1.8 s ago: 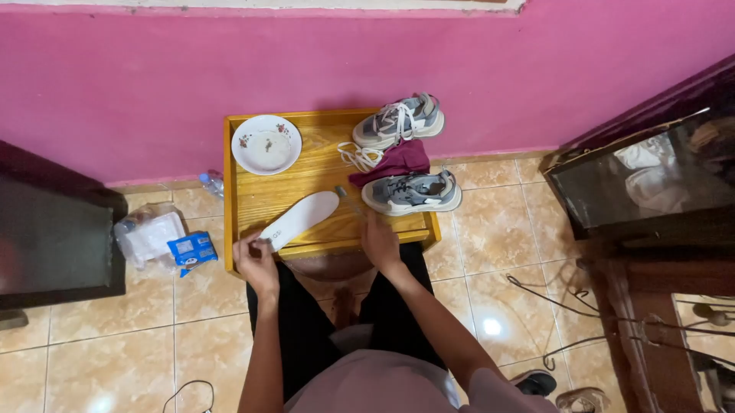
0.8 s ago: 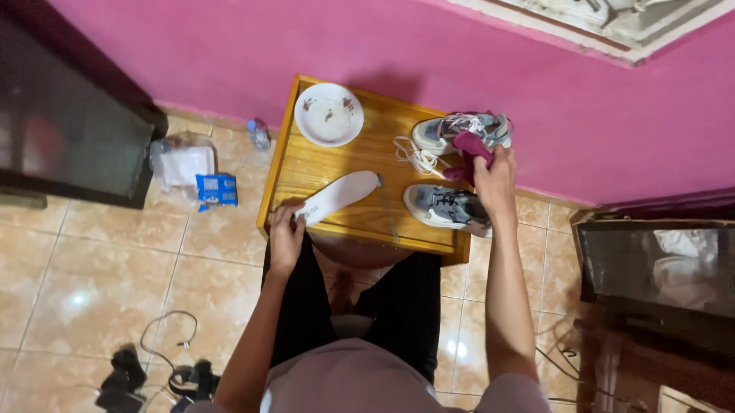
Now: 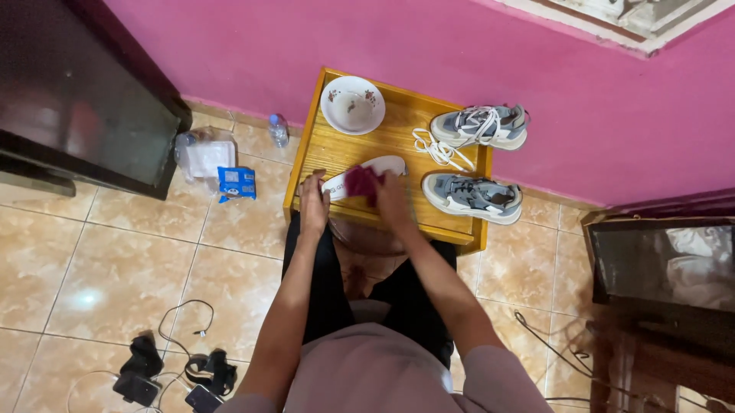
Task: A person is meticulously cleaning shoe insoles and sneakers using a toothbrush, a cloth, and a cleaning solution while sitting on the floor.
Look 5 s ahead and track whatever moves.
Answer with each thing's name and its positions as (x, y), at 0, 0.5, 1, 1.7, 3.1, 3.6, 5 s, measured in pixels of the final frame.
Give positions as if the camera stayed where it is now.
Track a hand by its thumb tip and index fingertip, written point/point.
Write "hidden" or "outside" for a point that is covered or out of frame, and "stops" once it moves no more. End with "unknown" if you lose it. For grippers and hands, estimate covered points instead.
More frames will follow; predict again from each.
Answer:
white shoe insole: (367, 176) (374, 172) (349, 183) (344, 181) (369, 184) (369, 163) (351, 188)
magenta cloth: (362, 182) (334, 171) (379, 161) (371, 178) (445, 238) (435, 213) (387, 172)
left hand: (329, 193)/(326, 173) (327, 194)/(324, 184) (329, 192)/(325, 185) (326, 185)/(318, 177) (400, 182)/(408, 155) (343, 161)/(330, 146) (327, 194)/(329, 181)
right hand: (368, 174)/(375, 180) (341, 200)/(327, 176) (370, 183)/(365, 158) (349, 195)/(347, 182) (450, 238)/(450, 227) (428, 221)/(441, 199) (372, 187)/(365, 169)

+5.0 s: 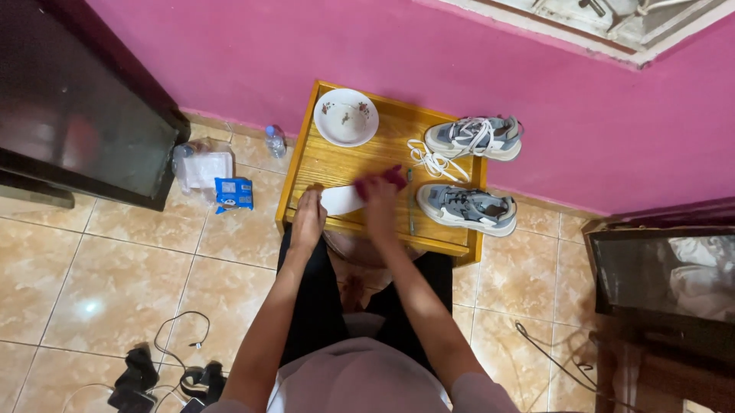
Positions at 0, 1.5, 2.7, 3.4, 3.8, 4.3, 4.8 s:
white shoe insole: (346, 198) (351, 199) (354, 200) (351, 197) (361, 191) (365, 190) (354, 205)
magenta cloth: (381, 182) (386, 181) (382, 180) (366, 184) (390, 197) (392, 238) (348, 215)
left hand: (322, 206)/(323, 193) (326, 208)/(326, 195) (330, 212)/(330, 196) (329, 206)/(332, 195) (327, 205)/(330, 198) (331, 202)/(338, 196) (316, 231)/(330, 224)
right hand: (367, 198)/(360, 179) (379, 207)/(377, 181) (379, 195)/(370, 184) (366, 206)/(360, 184) (396, 222)/(391, 195) (403, 250)/(400, 233) (341, 237)/(342, 208)

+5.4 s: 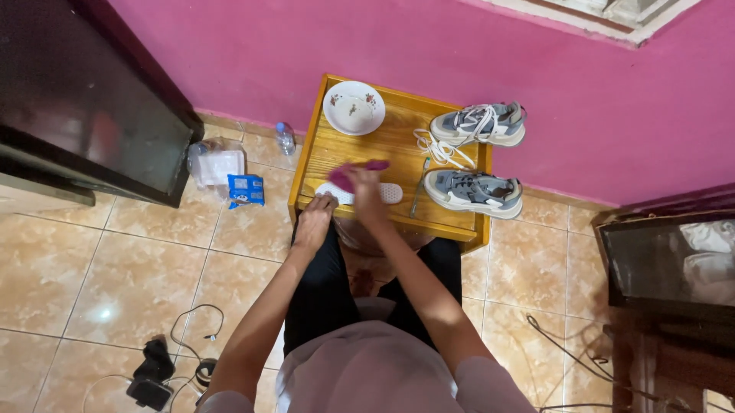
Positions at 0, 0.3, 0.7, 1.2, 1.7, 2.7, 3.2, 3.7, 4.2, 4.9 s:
white shoe insole: (347, 194) (347, 192) (355, 193) (358, 183) (379, 187) (478, 140) (459, 144) (454, 150) stops
magenta cloth: (351, 174) (360, 178) (395, 186) (351, 151) (347, 160) stops
loose white shoelace: (441, 149) (441, 149) (441, 149) (441, 149) (441, 149) (441, 149) (441, 149) (412, 142) (414, 121) (378, 166)
left hand: (331, 208)/(338, 206) (331, 205)/(337, 205) (332, 201)/(336, 204) (331, 206)/(343, 200) (313, 225)/(330, 204) (310, 178)/(331, 155) (314, 174)/(332, 159) (304, 172)/(315, 161) (305, 166)/(317, 153) (354, 191)/(367, 171)
right hand: (351, 183)/(342, 170) (372, 196)/(356, 185) (399, 208)/(386, 189) (365, 175)/(369, 150) (391, 202)/(392, 178) (509, 145)/(513, 140) (466, 155)/(468, 153) (411, 134)/(412, 130) (417, 99)/(421, 103) (393, 136)/(392, 130)

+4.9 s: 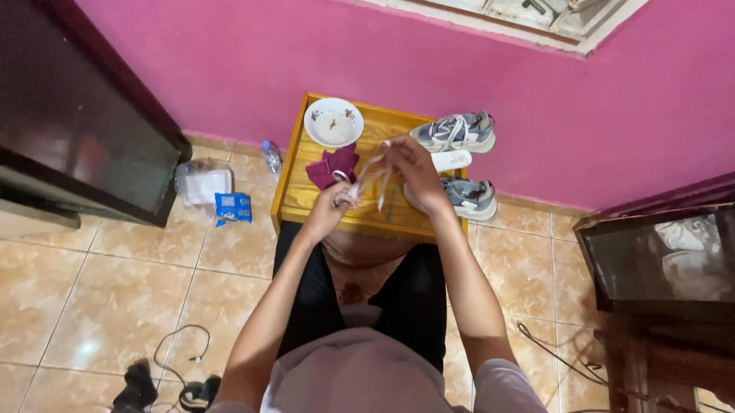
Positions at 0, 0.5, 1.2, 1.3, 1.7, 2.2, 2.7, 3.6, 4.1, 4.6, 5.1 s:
magenta cloth: (332, 168) (332, 168) (332, 168) (332, 168) (332, 168) (332, 168) (332, 168) (332, 168) (332, 168) (355, 186) (364, 191)
toothbrush: (390, 203) (390, 203) (390, 203) (390, 203) (390, 203) (390, 203) (390, 203) (397, 191) (383, 220) (381, 194) (375, 157)
loose white shoelace: (370, 178) (358, 180) (367, 202) (366, 205) (367, 201) (371, 164) (374, 183) (369, 179) (361, 171) (365, 177) (346, 179)
left hand: (347, 205)/(358, 185) (305, 209)/(321, 188) (345, 230)/(360, 216) (343, 234)/(359, 222) (313, 222)/(326, 213) (295, 201)/(312, 192) (317, 234)/(330, 228) (300, 209)/(307, 196) (292, 163)/(303, 148) (294, 165)/(302, 147) (306, 199)/(313, 189)
right hand: (383, 149)/(382, 144) (404, 152)/(401, 149) (363, 208)/(367, 182) (364, 212)/(367, 187) (395, 199)/(398, 180) (411, 144)/(414, 139) (343, 232)/(343, 233) (390, 210)/(394, 208) (393, 229)/(393, 225) (368, 203)/(376, 191) (371, 173)/(375, 176)

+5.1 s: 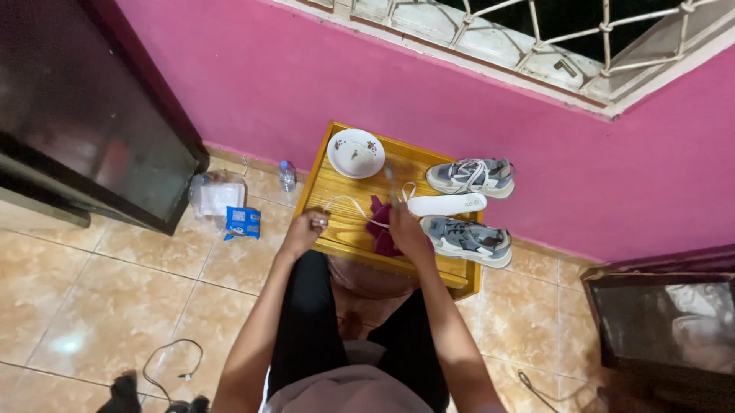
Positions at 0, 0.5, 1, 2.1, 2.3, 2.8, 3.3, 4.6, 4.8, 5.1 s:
magenta cloth: (381, 227) (411, 243) stops
toothbrush: (392, 190) (360, 166) (362, 177) (373, 203) (398, 193) (359, 235) (354, 240) (347, 236) stops
loose white shoelace: (365, 213) (363, 208) (358, 204) (364, 216) (377, 218) (382, 207) (383, 207) (386, 207) stops
left hand: (321, 227)/(329, 218) (322, 232)/(328, 223) (321, 233)/(328, 221) (314, 245)/(324, 223) (326, 240)/(330, 225) (334, 233)/(341, 230) (320, 234)/(328, 227) (323, 238)/(332, 227) stops
right hand: (391, 211)/(393, 214) (367, 176)/(370, 175) (368, 191)/(367, 190) (380, 218)/(386, 211) (408, 215)/(409, 215) (370, 259)/(368, 257) (362, 257)/(362, 255) (360, 261)/(352, 245) stops

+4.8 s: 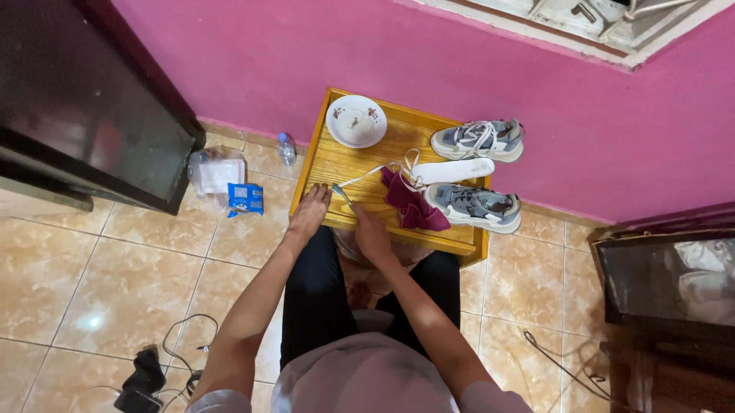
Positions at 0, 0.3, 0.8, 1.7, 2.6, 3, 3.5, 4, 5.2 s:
magenta cloth: (411, 202) (411, 202) (411, 202) (442, 209) (402, 125) (413, 137) stops
toothbrush: (347, 200) (346, 198) (351, 199) (449, 174) (409, 112) (356, 192) (374, 194) (353, 199) (360, 193)
loose white shoelace: (386, 166) (388, 164) (388, 166) (398, 174) (388, 165) (394, 172) (392, 181) stops
right hand: (359, 223)/(350, 207) (362, 222)/(350, 204) (364, 219)/(358, 215) (453, 221)/(464, 209) (412, 139)/(417, 138) (369, 221)/(367, 206) (384, 222)/(378, 206) (367, 224)/(359, 214) (371, 219)/(363, 206)

